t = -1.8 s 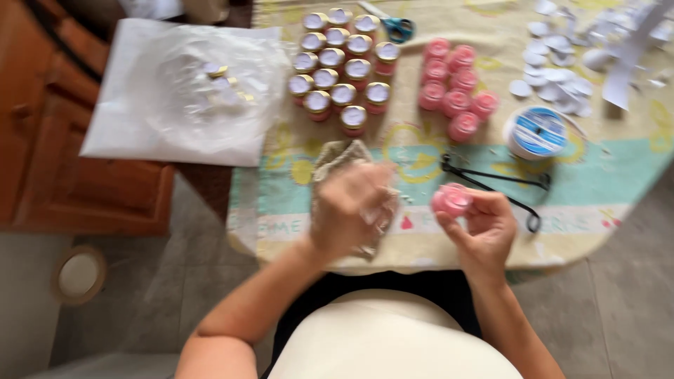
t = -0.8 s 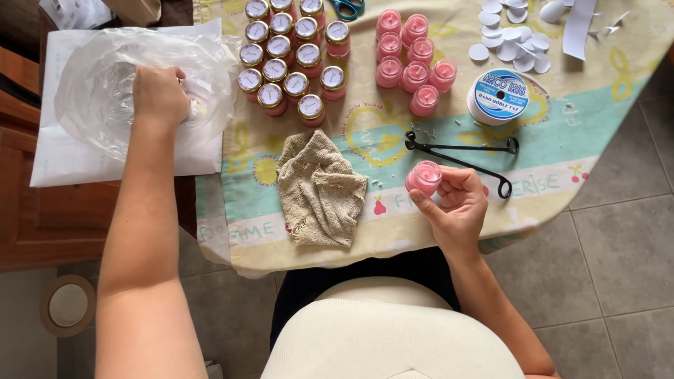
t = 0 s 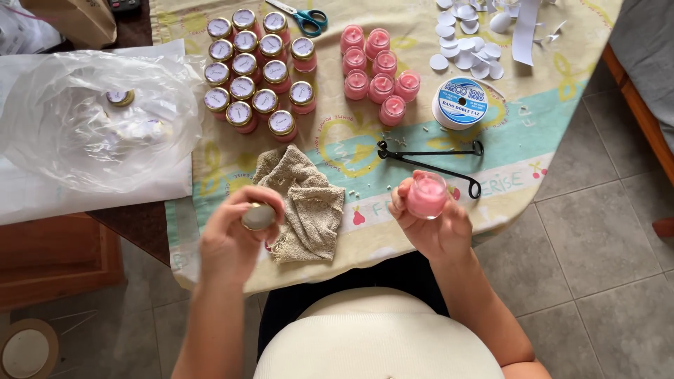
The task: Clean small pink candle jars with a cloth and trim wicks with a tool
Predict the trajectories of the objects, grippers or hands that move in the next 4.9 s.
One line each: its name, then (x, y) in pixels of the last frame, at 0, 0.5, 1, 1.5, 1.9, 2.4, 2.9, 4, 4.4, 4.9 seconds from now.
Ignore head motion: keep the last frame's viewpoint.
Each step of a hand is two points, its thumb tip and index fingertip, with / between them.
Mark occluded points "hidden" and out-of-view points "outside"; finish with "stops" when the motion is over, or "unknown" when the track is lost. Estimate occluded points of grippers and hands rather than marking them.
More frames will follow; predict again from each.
small pink candle jar: (425, 196) (390, 203) (262, 181) (295, 200) (299, 206) (306, 221) (310, 218) (302, 215) (316, 224) (309, 213)
gold lid with white label: (258, 217) (247, 217) (236, 218) (260, 225) (264, 225) (266, 237) (268, 232) (262, 234) (273, 236) (264, 231)
beige cloth: (302, 205) (302, 205) (302, 205) (293, 194) (291, 195) (281, 196) (284, 192) (296, 192) (290, 192) (288, 189)
left hand: (248, 208)/(278, 202) (381, 223)/(370, 193) (282, 200)/(249, 171) (307, 221)/(282, 183) (310, 219)/(289, 191) (314, 235)/(307, 205) (315, 235)/(310, 204) (310, 230)/(298, 202) (324, 246)/(314, 206) (312, 236)/(302, 198)
right hand: (450, 205)/(415, 171) (386, 230)/(394, 184) (318, 201)/(322, 197) (339, 176)/(336, 181) (340, 195)/(341, 187) (335, 211)/(337, 217) (329, 214)/(336, 218) (357, 187)/(356, 183) (351, 186)/(343, 189) (336, 203)/(336, 200)

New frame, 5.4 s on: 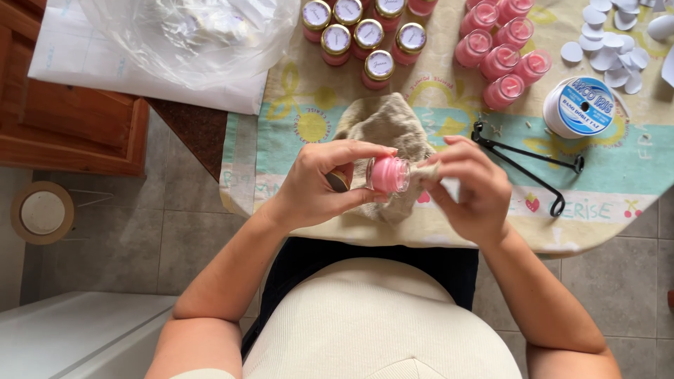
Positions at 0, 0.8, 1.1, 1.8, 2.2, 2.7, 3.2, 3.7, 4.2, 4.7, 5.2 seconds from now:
small pink candle jar: (389, 175) (395, 194) (393, 192) (393, 190) (390, 185) (394, 183) (391, 186) (395, 200) (394, 198) (384, 189) (393, 192)
gold lid with white label: (337, 181) (345, 193) (343, 190) (342, 190) (337, 191) (342, 193) (338, 196) (345, 205) (345, 199) (334, 198) (342, 201)
beige cloth: (388, 147) (389, 155) (389, 153) (391, 153) (394, 155) (396, 157) (396, 159) (394, 161) (392, 159) (402, 163) (397, 156)
left hand: (387, 197)/(389, 155) (396, 216)/(404, 179) (395, 215)/(401, 177) (393, 210)/(398, 175) (390, 202)/(392, 170) (397, 198)/(400, 170) (390, 202)/(392, 172) (398, 218)/(404, 185) (394, 218)/(397, 185) (386, 207)/(384, 179) (390, 203)/(392, 183)
right hand: (418, 181)/(430, 175) (420, 191)/(422, 203) (419, 188)/(420, 198) (410, 194)/(415, 191) (432, 178)/(446, 179) (434, 192)/(447, 188) (408, 207)/(430, 202) (421, 207)/(440, 223) (422, 203)/(429, 210) (442, 204)/(462, 201) (414, 203)/(432, 207)

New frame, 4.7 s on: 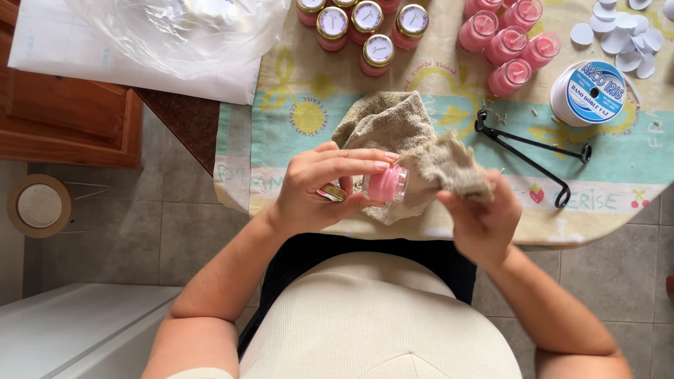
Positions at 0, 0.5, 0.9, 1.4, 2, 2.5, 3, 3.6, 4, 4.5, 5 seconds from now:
small pink candle jar: (384, 183) (394, 186) (398, 188) (390, 185) (398, 191) (394, 168) (396, 167) (440, 152) (419, 162) (426, 175) (457, 174)
gold lid with white label: (332, 193) (341, 196) (344, 198) (338, 195) (345, 201) (344, 188) (346, 187) (385, 193) (404, 158) (423, 162) (443, 165)
beige cloth: (402, 154) (398, 148) (397, 148) (405, 152) (401, 147) (406, 156) (398, 150) (409, 173) stops
left hand: (386, 202)/(384, 173) (390, 197)/(392, 177) (390, 197)/(398, 180) (385, 194)/(389, 182) (392, 198)/(394, 185) (396, 195)/(383, 150) (397, 187)/(387, 148) (396, 146)/(426, 145) (383, 113)/(435, 126) (424, 146)/(448, 114) (453, 202)/(487, 134)
right hand: (444, 196)/(465, 192) (416, 196)/(434, 200) (409, 202)/(425, 194) (434, 183)/(450, 183) (422, 204)/(411, 197) (452, 175)/(454, 183) (416, 181)/(419, 176) (408, 180)/(435, 129) (413, 176)/(442, 149) (417, 182)/(434, 163) (428, 186)/(470, 151)

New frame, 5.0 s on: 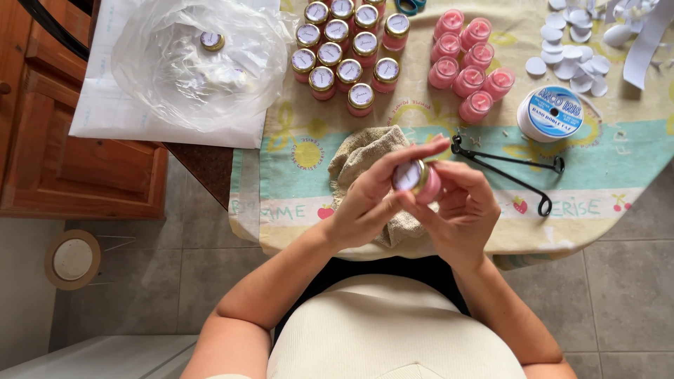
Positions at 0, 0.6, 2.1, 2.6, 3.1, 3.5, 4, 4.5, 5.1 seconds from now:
small pink candle jar: (423, 183) (329, 132) (337, 114) stops
gold lid with white label: (409, 176) (330, 129) (336, 109) stops
beige cloth: (377, 179) (377, 179) (405, 176) (411, 176) (409, 183) stops
small pink candle jar: (476, 106) (476, 106) (476, 106) (476, 104) (463, 163) (434, 143) (455, 135) (447, 125) (443, 133)
black wick trimmer: (509, 169) (509, 169) (509, 169) (509, 169) (509, 169) (509, 169) (512, 170) (536, 171) (519, 183)
left hand: (415, 202)/(436, 147) (350, 150)/(332, 112) (416, 227)/(421, 177) (421, 205)/(417, 192) (463, 183)/(465, 148) (417, 131)/(436, 146) (450, 128)/(463, 118) (437, 141)/(455, 105) (436, 125)/(447, 134)
right hand: (409, 200)/(440, 167) (418, 197)/(428, 153) (438, 218)/(445, 217) (468, 116)/(491, 96) (483, 162)/(455, 158) (544, 197)/(541, 158) (547, 205)/(538, 174) (550, 225)/(570, 191) (537, 232)/(569, 197)

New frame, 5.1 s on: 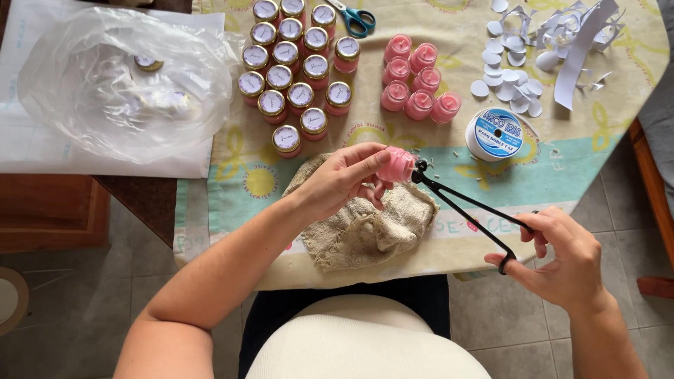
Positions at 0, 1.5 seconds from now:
black wick trimmer: (471, 208) (463, 190)
right hand: (490, 255)/(517, 222) (482, 234)/(500, 222)

